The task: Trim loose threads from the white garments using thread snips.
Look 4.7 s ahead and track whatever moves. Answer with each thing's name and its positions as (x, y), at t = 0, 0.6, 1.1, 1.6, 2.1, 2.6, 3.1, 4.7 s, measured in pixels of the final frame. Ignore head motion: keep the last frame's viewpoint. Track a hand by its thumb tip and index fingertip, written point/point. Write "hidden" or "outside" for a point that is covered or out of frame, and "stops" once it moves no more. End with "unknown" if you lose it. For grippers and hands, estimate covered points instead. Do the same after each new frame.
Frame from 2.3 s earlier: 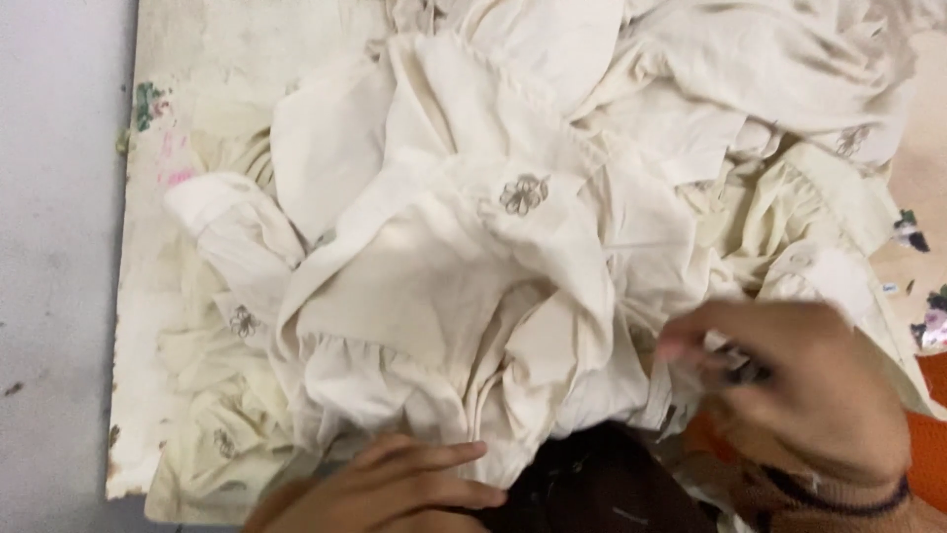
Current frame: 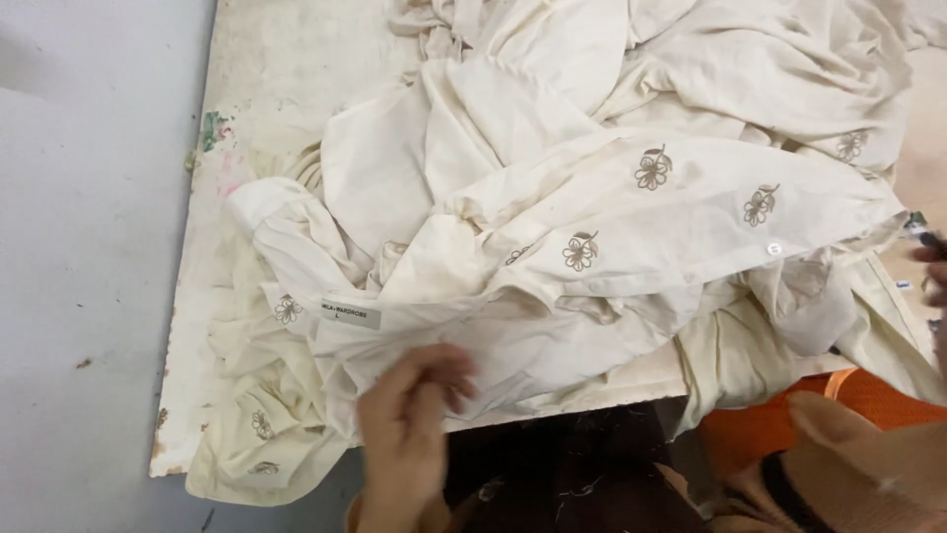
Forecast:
teal-handled thread snips: (934, 246) (666, 377) (651, 401) (656, 379) (685, 397) (859, 441) (618, 351) (638, 335)
white shirt with embroidered flowers: (562, 252) (557, 251) (564, 269) (561, 275) (568, 274) (566, 270) (577, 269) (570, 262)
left hand: (441, 360)/(469, 349) (535, 360)/(538, 367) (527, 377)/(513, 337) (523, 387)/(482, 335) (533, 499)/(563, 422) (512, 359)/(524, 384) (404, 357)/(431, 387) (511, 339)/(522, 352)
right hand: (913, 276)/(899, 268) (641, 424)/(644, 348) (600, 379)/(597, 364) (602, 407)/(586, 381) (623, 395)/(604, 381) (792, 363)/(763, 400) (576, 360)/(570, 306) (644, 365)/(612, 314)

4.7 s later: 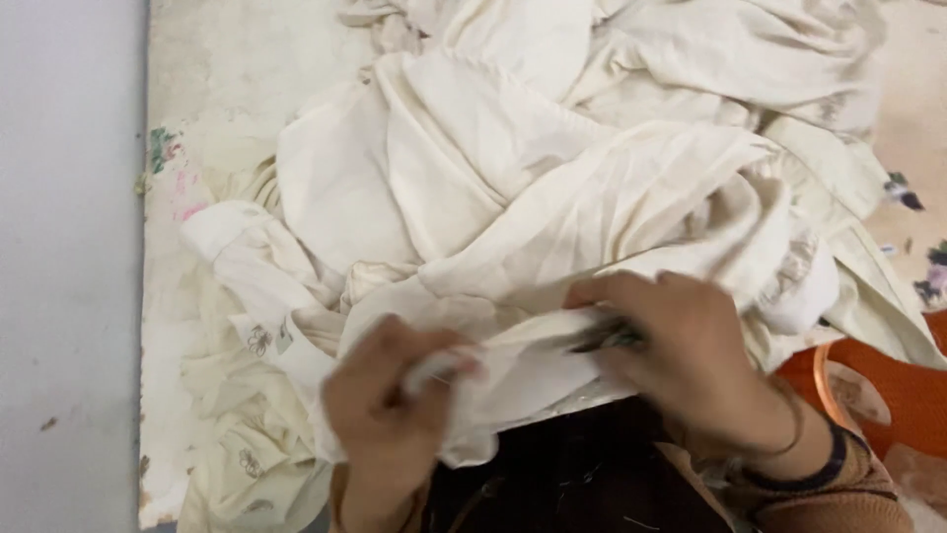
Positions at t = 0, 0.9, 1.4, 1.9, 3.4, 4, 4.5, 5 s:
teal-handled thread snips: (610, 335) (686, 383) (677, 382) (655, 367) (634, 357) (624, 488) (669, 380) (695, 438)
white shirt with embroidered flowers: (533, 266) (521, 263) (519, 266) (516, 258) (513, 267) (511, 273) stops
left hand: (471, 359)/(485, 371) (522, 408)/(529, 410) (524, 404)/(527, 414) (503, 370)/(424, 328) (512, 396)/(520, 390) (524, 385)/(533, 390) (524, 397)/(525, 403) (529, 398)/(530, 399)
right hand: (619, 364)/(582, 316) (649, 417)/(620, 375) (660, 422)/(610, 392) (624, 377)/(585, 334) (603, 389)/(587, 355) (580, 456)/(571, 431) (615, 414)/(613, 371) (630, 434)/(631, 389)

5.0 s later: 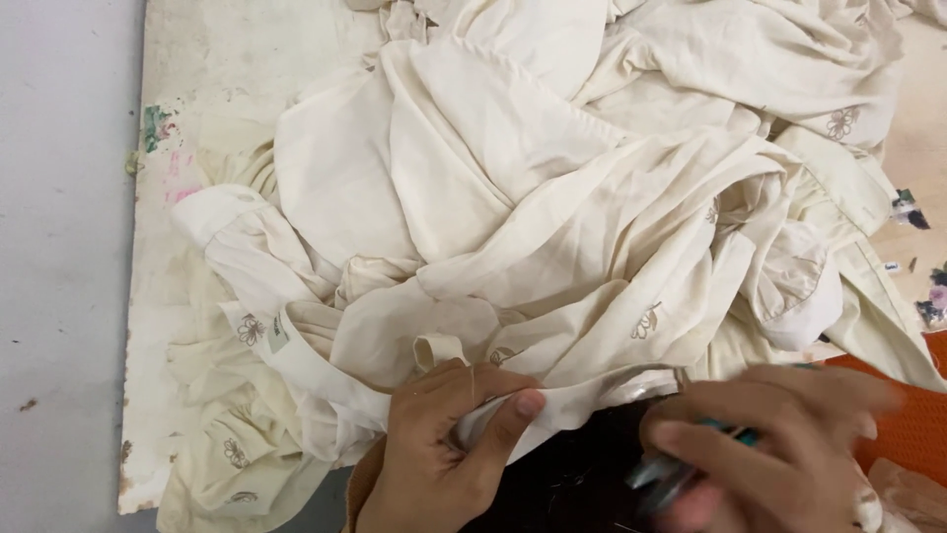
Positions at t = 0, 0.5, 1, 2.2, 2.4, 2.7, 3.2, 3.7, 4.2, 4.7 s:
teal-handled thread snips: (703, 441) (674, 390) (710, 401) (756, 381) (743, 377) (745, 374) (677, 393) (643, 425) (651, 378) (616, 417)
white shirt with embroidered flowers: (518, 274) (522, 274) (511, 270) (517, 284) (510, 286) stops
left hand: (536, 398)/(536, 399) (414, 350)/(424, 309) (498, 408)/(505, 437) (395, 383)/(403, 375) (437, 383)/(447, 327) (545, 398)/(555, 397) (529, 394)/(545, 395) (490, 420)/(496, 417) (496, 421)/(508, 433) (475, 436)/(483, 442)
right hand: (636, 435)/(637, 390) (616, 378)/(606, 395) (680, 458)/(670, 351) (685, 380)/(659, 359) (649, 376)/(635, 361) (677, 380)/(675, 347) (662, 411)/(599, 393) (615, 429)/(610, 380) (600, 424)/(596, 382) (622, 413)/(599, 363)

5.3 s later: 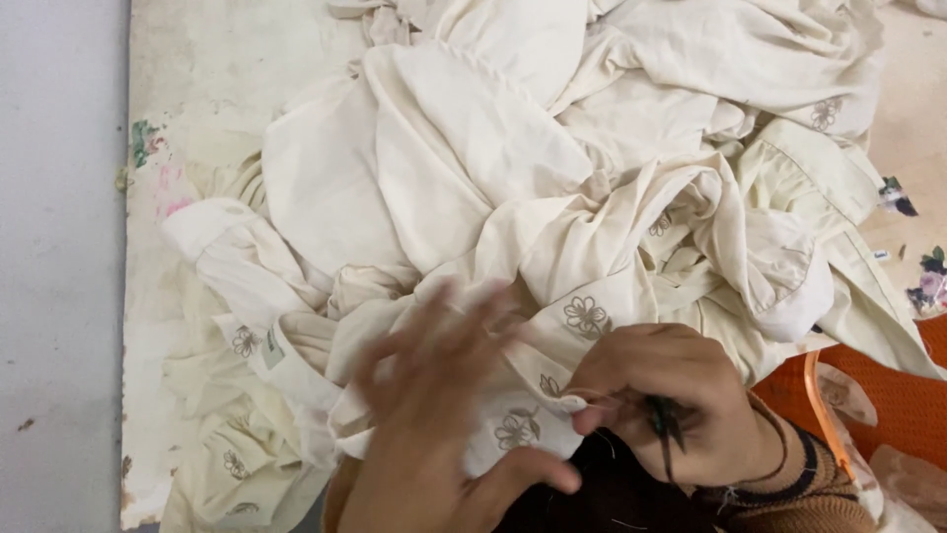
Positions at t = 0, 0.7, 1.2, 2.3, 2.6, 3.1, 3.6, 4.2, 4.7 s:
teal-handled thread snips: (663, 422) (660, 418) (637, 327) (614, 352) (645, 396) (715, 404) (700, 428) (631, 386) (582, 357)
white shirt with embroidered flowers: (496, 281) (503, 278) (496, 288) (494, 282) (499, 280) (500, 281) (491, 278) (483, 277) (476, 274)
left hand: (558, 447)/(549, 407) (565, 401)/(522, 426) (579, 423)/(551, 377) (581, 410)/(564, 368) (573, 405)/(516, 338) (502, 370)/(503, 367) (392, 367)/(429, 382) (407, 366)/(435, 373) (427, 377)/(446, 375)
right hand: (608, 402)/(580, 398) (555, 400)/(545, 383) (661, 370)/(597, 296) (599, 355)/(597, 348) (592, 428)/(582, 384) (649, 371)/(649, 343) (633, 411)/(626, 378) (538, 474)/(540, 442) (526, 405)/(560, 368)

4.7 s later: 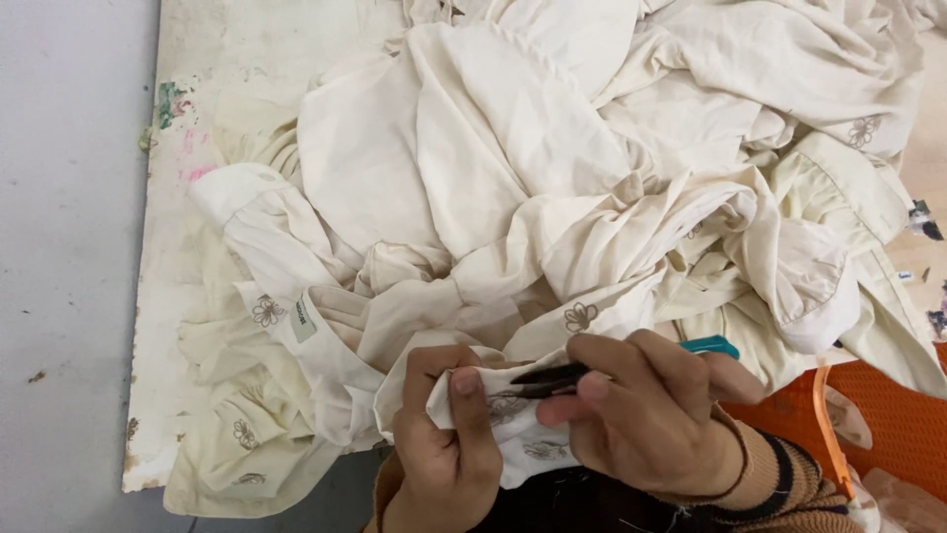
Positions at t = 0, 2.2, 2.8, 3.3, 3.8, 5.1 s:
teal-handled thread snips: (621, 366) hidden (641, 267) (665, 312) (656, 403) (726, 185)
white shirt with embroidered flowers: (518, 274) (473, 154) (532, 291) (544, 277) (524, 278) (530, 276)
left hand: (464, 375)/(479, 374) outside (377, 351)/(386, 357) (487, 342)/(495, 356) (418, 396)/(457, 385) (420, 274)/(399, 256)

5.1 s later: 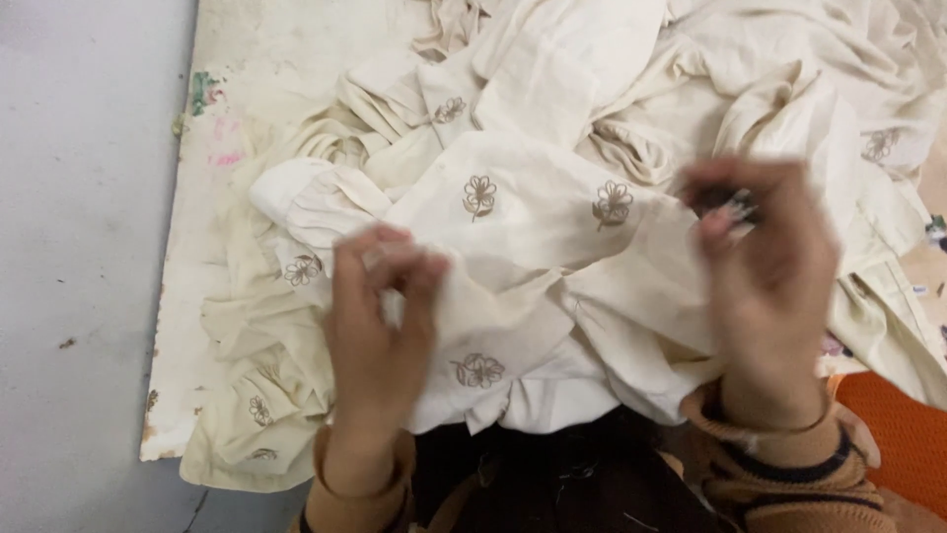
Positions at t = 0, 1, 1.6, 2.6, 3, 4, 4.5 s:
teal-handled thread snips: (734, 210) (771, 360) (762, 407) (691, 375) (777, 441) (755, 353) (675, 321)
left hand: (434, 282)/(415, 263) (557, 398)/(474, 386) (566, 425)/(473, 406) (488, 383)/(491, 346) (527, 374)/(515, 385) (548, 400)/(526, 395) (507, 300)/(486, 299)
right hand: (704, 221)/(697, 201) (715, 325)/(682, 329) (742, 496)/(694, 401) (623, 436)/(621, 373) (699, 381)/(678, 364) (694, 420)/(683, 406) (674, 161)/(669, 182)

